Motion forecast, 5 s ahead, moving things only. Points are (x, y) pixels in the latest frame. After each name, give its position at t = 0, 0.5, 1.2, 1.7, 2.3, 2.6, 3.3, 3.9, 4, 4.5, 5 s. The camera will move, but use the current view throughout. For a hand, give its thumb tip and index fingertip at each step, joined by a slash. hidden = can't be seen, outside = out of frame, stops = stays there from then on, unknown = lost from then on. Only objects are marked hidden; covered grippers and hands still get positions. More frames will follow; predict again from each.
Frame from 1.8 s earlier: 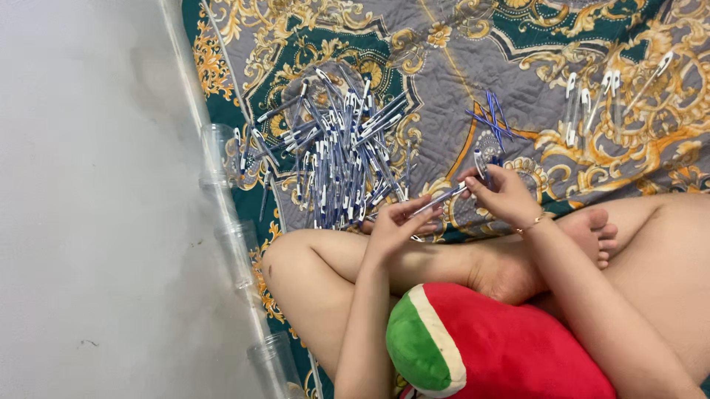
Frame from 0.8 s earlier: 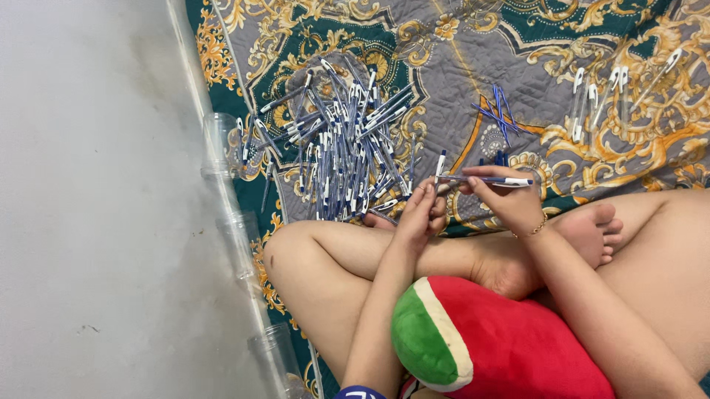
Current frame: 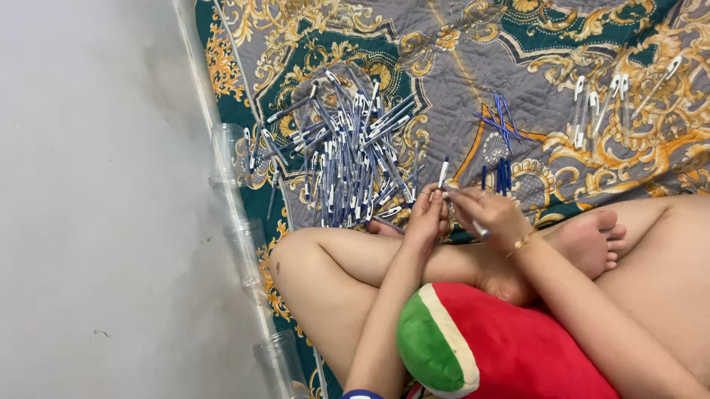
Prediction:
blue pen with white clip: (468, 213) (482, 162) (517, 186) (508, 174) (483, 189) (489, 188) (460, 217) (522, 158) (536, 152) (506, 166) (530, 108)
clear pen with white clip: (439, 188) (444, 190) (435, 194) (433, 197) (444, 207) (435, 199) (435, 196) (451, 201) stops
short dark blue pen tube: hidden hidden (444, 161) (440, 161) (461, 167) (443, 161) (449, 160) (514, 129) (529, 126) hidden hidden
left hand: (438, 189)/(445, 183) (442, 192)/(453, 189) (433, 191)/(444, 195) (433, 191)/(444, 189) (448, 196)/(456, 187) (437, 193)/(445, 183) (438, 193)/(441, 180) (453, 200)/(462, 189) stops
right hand: (455, 208)/(453, 198) (464, 147)/(456, 168) (505, 152)/(509, 167) (491, 154)/(479, 166) (458, 183)/(459, 180) (465, 178)/(465, 179) (447, 195)/(447, 189) (501, 123)/(490, 137) (518, 122)/(506, 132) (475, 152)/(474, 166) (499, 95)/(505, 105)

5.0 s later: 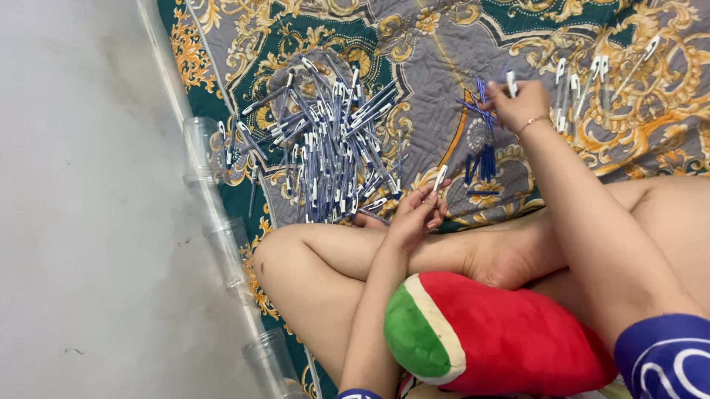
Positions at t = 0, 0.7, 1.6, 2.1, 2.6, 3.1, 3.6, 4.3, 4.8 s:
blue pen with white clip: (514, 96) (476, 112) (513, 116) (510, 119) (508, 121) (511, 120) (548, 124) (498, 167) (500, 165)
clear pen with white clip: (434, 193) (431, 192) (430, 194) (429, 194) outside hidden hidden (434, 190) (468, 185)
left hand: (436, 190)/(446, 179) (432, 191)/(443, 182) (432, 193)/(443, 182) (431, 193)/(441, 184) (367, 332)/(371, 313) (380, 327)/(398, 323) (391, 268)/(428, 276) (435, 185)/(446, 189) (463, 207)/(465, 198)
right hand: (482, 84)/(488, 94) (461, 116)/(471, 110) (494, 115)/(504, 118) (502, 121)/(502, 119) (484, 131)/(501, 116) (491, 127)/(507, 125) (527, 137)/(541, 138) (470, 162)/(478, 166) (467, 173)/(473, 170)

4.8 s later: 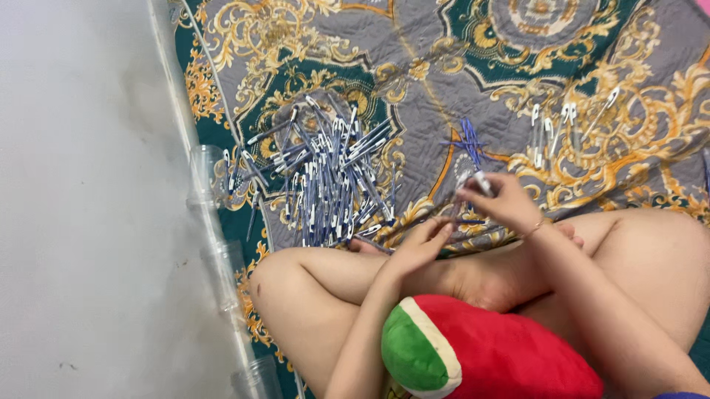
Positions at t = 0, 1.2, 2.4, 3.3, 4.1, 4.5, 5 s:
blue pen with white clip: (486, 188) (464, 192) (460, 208) (439, 238) (467, 225) (482, 196) (466, 200)
clear pen with white clip: (457, 205) (543, 132) stops
clear pen with white clip: hidden hidden (410, 217) (412, 210) (426, 236) (421, 228) (413, 221)
short dark blue pen tube: hidden hidden hidden hidden hidden (440, 195) (423, 188)
left hand: (453, 226)/(455, 220) (330, 188)/(326, 189) (408, 207)/(419, 204) (410, 208)/(417, 201) (430, 224)/(440, 228) (424, 219)/(435, 220) (414, 211)/(427, 212)
right hand: (456, 195)/(462, 193) (465, 162)/(436, 197) (447, 196)/(436, 205) (426, 229)/(427, 225) (439, 200)/(453, 220) (485, 167)/(459, 199) (449, 199)/(445, 194)

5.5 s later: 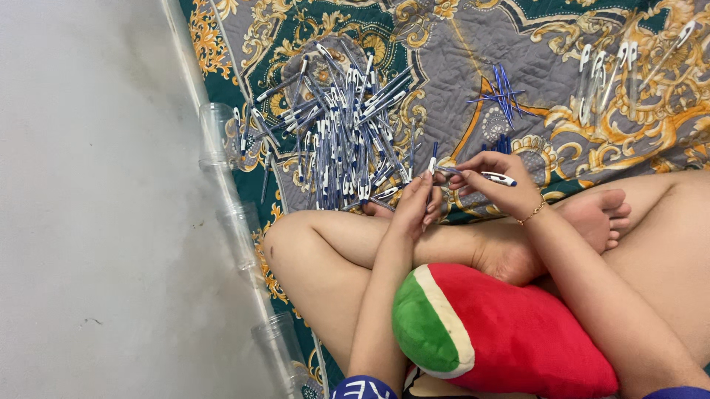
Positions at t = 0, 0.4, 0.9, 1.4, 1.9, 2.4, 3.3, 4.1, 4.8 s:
blue pen with white clip: (480, 174) (461, 199) (488, 175) (468, 199) (498, 184) (519, 179) (490, 190) (500, 193) (488, 198)
clear pen with white clip: (428, 186) (429, 184) (434, 188) (432, 186) (447, 194) (440, 190) (442, 206) stops
short dark blue pen tube: (435, 150) (434, 149) (444, 152) (439, 147) (470, 156) (502, 154) hidden hidden hidden
left hand: (426, 169)/(444, 177) (433, 172)/(440, 180) (440, 179)/(453, 183) (437, 180)/(443, 181) (455, 188)/(464, 198) (448, 183)/(462, 188) (456, 188)/(470, 202) (457, 190)/(471, 202) (453, 200)/(457, 202)
right hand: (461, 175)/(456, 169) (444, 193)/(447, 187) (468, 175)/(465, 172) (448, 191)/(451, 188) (462, 156)/(468, 175) (509, 138)/(500, 153) (456, 171)/(463, 191) (468, 164)/(472, 182) (459, 185)/(462, 194)

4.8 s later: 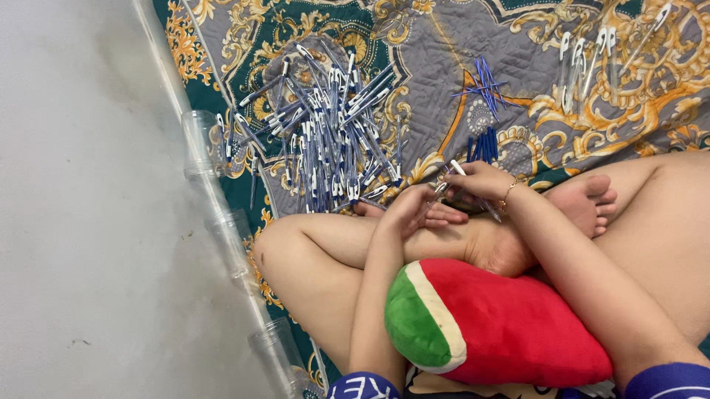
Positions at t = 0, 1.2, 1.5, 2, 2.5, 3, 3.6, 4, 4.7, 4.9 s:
blue pen with white clip: (475, 191) (480, 180) (485, 168) (512, 161) (493, 164) (501, 87) (504, 72) (465, 141) (485, 138) (591, 103)
clear pen with white clip: (429, 202) (418, 192) (421, 181) (422, 178) (411, 192) (413, 195) (401, 193) (381, 201) (436, 135) (542, 102)
thin blue ink refill: hidden hidden (454, 160) (448, 163) (442, 166) (483, 97) hidden hidden hidden hidden
left hand: (440, 195)/(444, 197) (416, 174)/(440, 181) (444, 175)/(447, 173) (427, 179)/(409, 141) (419, 183)/(429, 178) (420, 176)/(422, 165) (394, 174)/(400, 164) (365, 180)/(373, 184) (370, 155)/(356, 152) (388, 182)/(366, 165)
right hand: (446, 180)/(449, 188) (453, 155)/(442, 167) (464, 137)/(448, 143) (516, 122)/(499, 131) (465, 142)/(455, 146) (480, 81)/(483, 88) (487, 64)/(495, 78) (457, 147)/(456, 132) (457, 144)/(467, 125) (567, 104)/(574, 91)

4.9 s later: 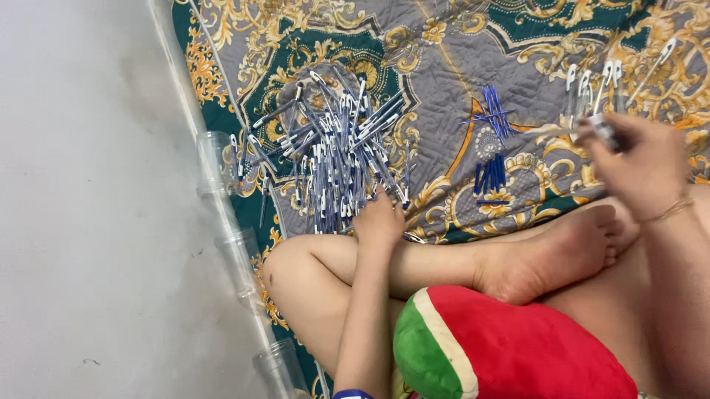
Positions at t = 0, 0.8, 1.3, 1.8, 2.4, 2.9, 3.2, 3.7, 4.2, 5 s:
blue pen with white clip: (603, 133) (618, 137) (578, 131) (481, 179) (473, 195) (467, 209) (455, 214) (468, 194) (469, 205) hidden
clear pen with white clip: (555, 132) (592, 114) (571, 137) (548, 163) stops
blue pen with white clip: hidden hidden (369, 196) (414, 205) (419, 209) (418, 204) (424, 202) (417, 211) (421, 213) (414, 214)
left hand: (400, 204)/(378, 186) (377, 214)/(375, 200) (380, 183)/(375, 184) (406, 177)/(427, 179) (413, 184)/(435, 179) (418, 188)/(432, 182) (428, 191)/(439, 190) (412, 187)/(431, 181) (419, 191)/(441, 185) (413, 187)/(428, 188)
right hand: (580, 133)/(585, 121) (601, 133)/(618, 116) (557, 102)/(517, 127) (481, 161)/(460, 172) (454, 193)/(446, 191) (442, 206)/(438, 203) (453, 227)/(438, 194) (495, 159)/(454, 193) (505, 168)/(461, 209) (443, 222)/(436, 223)

